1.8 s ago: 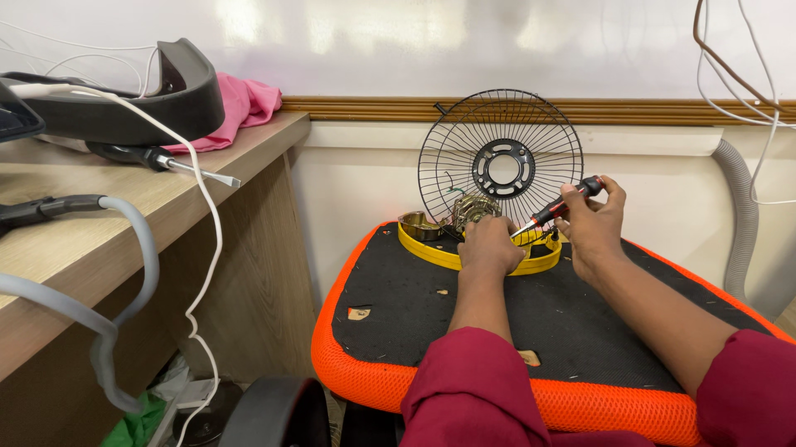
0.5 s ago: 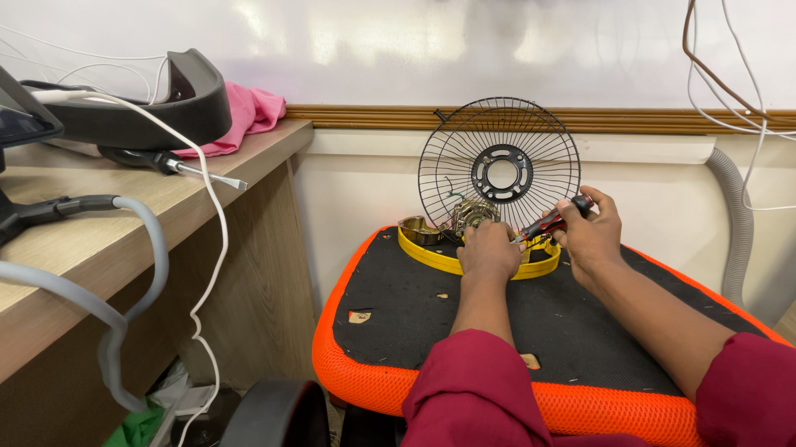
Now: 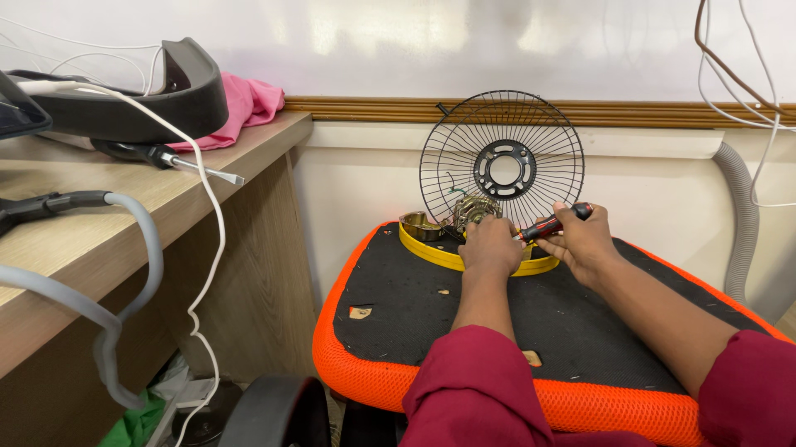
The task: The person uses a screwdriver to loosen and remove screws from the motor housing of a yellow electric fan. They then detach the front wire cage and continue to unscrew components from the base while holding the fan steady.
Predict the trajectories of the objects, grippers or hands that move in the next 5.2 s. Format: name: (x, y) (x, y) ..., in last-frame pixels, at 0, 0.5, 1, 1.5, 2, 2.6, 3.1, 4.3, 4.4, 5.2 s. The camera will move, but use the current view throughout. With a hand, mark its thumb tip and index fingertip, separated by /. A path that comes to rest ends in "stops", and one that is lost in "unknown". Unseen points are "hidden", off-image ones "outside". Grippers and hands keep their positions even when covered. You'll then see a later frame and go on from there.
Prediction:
red and black screwdriver: (551, 225) (562, 208) (544, 197) (542, 193) (543, 192) (545, 195) (545, 195) (550, 197) stops
right hand: (556, 203)/(572, 209) (584, 185)/(604, 180) (548, 180)/(567, 157) (549, 186)/(568, 149) (541, 192)/(567, 152) (551, 188)/(570, 150) (547, 188)/(570, 150) (559, 190)/(584, 154) (556, 190)/(586, 157) (553, 188)/(582, 153)

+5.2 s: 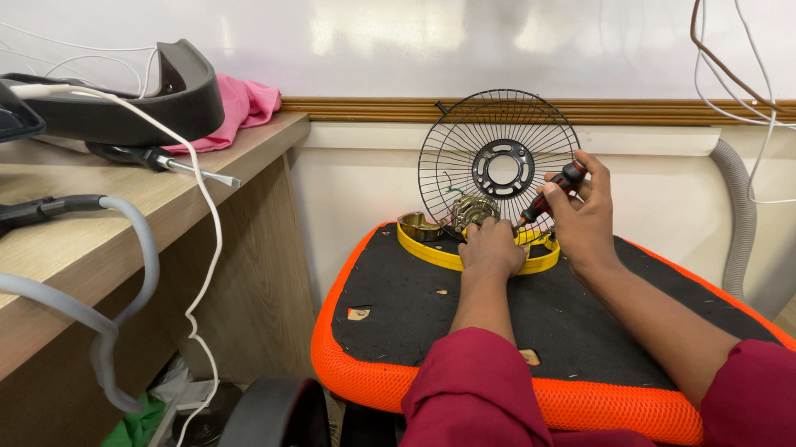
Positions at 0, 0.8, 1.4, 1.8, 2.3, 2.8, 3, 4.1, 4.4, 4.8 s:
left hand: (527, 253)/(507, 232) (516, 250)/(512, 229) (510, 250)/(510, 229) (511, 250)/(509, 229) (509, 251)/(509, 228) (508, 252)/(505, 233) (509, 249)/(506, 231) (491, 233)/(472, 220) stops

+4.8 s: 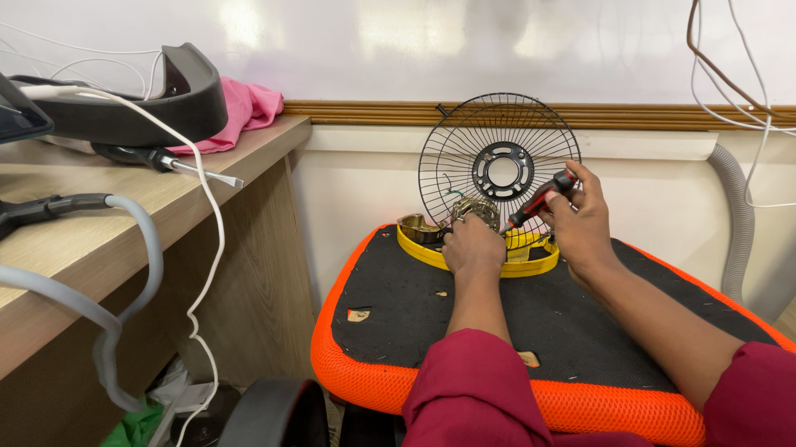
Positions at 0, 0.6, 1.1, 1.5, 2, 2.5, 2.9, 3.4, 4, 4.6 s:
red and black screwdriver: (539, 201) (539, 202) (536, 203) (537, 202) (538, 204) (538, 202) (539, 205) (532, 202) (541, 204) (570, 202)
right hand: (552, 195)/(568, 162) (550, 199)/(570, 164) (550, 199)/(566, 159) (551, 193)/(567, 158) (552, 196)/(567, 162) (548, 198)/(568, 164) (548, 199)/(568, 167) (539, 197)/(563, 160) (549, 193)/(573, 165) (598, 178)/(624, 156)

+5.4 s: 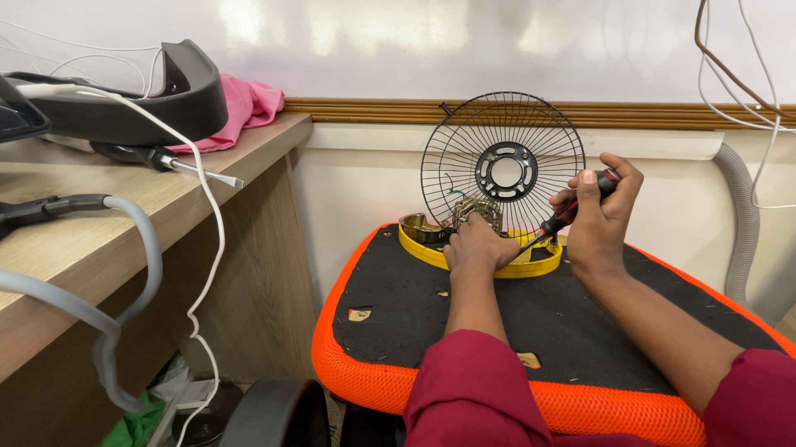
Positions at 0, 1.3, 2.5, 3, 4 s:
red and black screwdriver: (566, 214) (575, 243) (560, 283) stops
yellow plastic fan housing: hidden (512, 223) (511, 222) (510, 217) (509, 207)
left hand: (514, 250)/(476, 225) (507, 196)/(497, 210) (500, 191)/(491, 212) (508, 194)/(490, 219) (520, 180)/(516, 197)
right hand: (588, 173)/(601, 158) (597, 190)/(611, 189) (517, 215)/(524, 221) (524, 208)/(527, 226) (537, 205)/(533, 222)

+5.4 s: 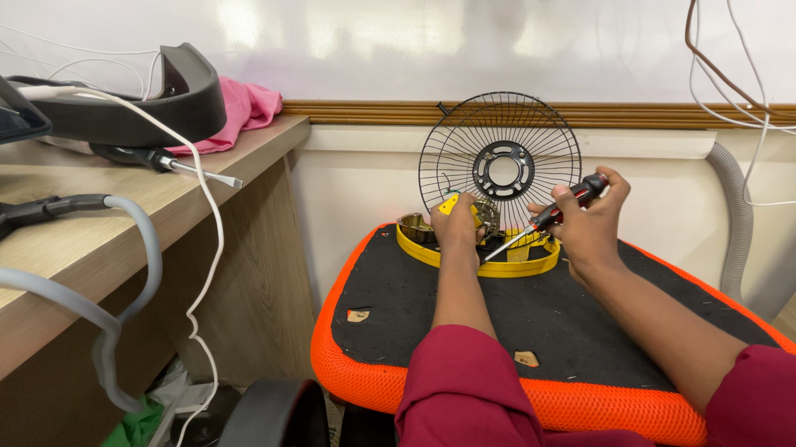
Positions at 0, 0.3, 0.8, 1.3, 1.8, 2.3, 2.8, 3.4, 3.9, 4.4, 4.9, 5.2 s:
red and black screwdriver: (550, 216) (563, 213) (573, 213) (568, 212) (551, 210) (539, 215) (541, 231) (541, 231) (545, 229) (544, 233) stops
yellow plastic fan housing: (458, 212) (472, 215) (472, 216) (474, 216) (463, 217) (452, 216) (467, 218) stops
left hand: (473, 196)/(458, 199) (484, 193)/(480, 205) (482, 191)/(483, 205) (487, 195)/(484, 205) (478, 199)/(462, 212) (471, 200)/(448, 209) (488, 200)/(457, 209) (486, 204)/(459, 213) (489, 203)/(457, 211) stops
right hand: (557, 190)/(593, 170) (589, 188)/(625, 183) (601, 189)/(637, 187) (590, 194)/(628, 184) (562, 199)/(603, 180) (556, 211)/(591, 191) (558, 225)/(570, 225) (555, 228)/(570, 224) (555, 226)/(588, 219) (555, 225)/(574, 226) (553, 224)/(564, 227) (555, 229)/(553, 232)

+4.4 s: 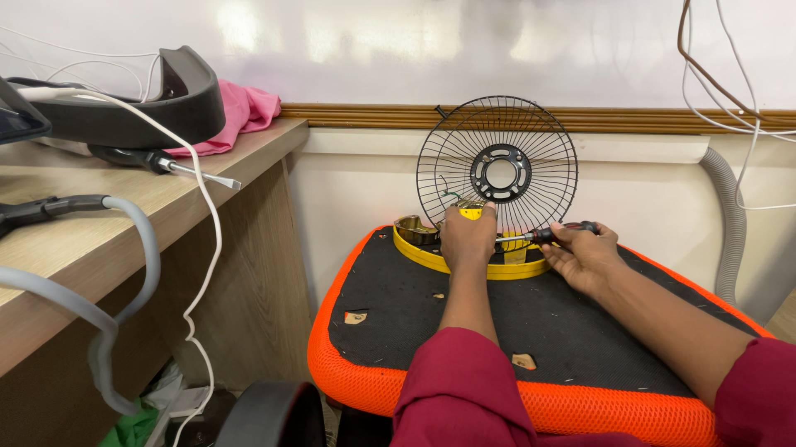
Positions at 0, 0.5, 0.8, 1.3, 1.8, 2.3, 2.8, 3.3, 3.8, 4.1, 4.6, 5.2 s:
right hand: (554, 227)/(574, 228) (552, 226)/(563, 229) (554, 231)/(552, 234) (554, 228)/(557, 232) (553, 220)/(577, 217) (554, 223)/(557, 227) (548, 229)/(562, 230) (551, 228)/(554, 231) (552, 230)/(552, 231) (555, 224)/(588, 213) (554, 222)/(563, 225) (555, 220)/(597, 207)

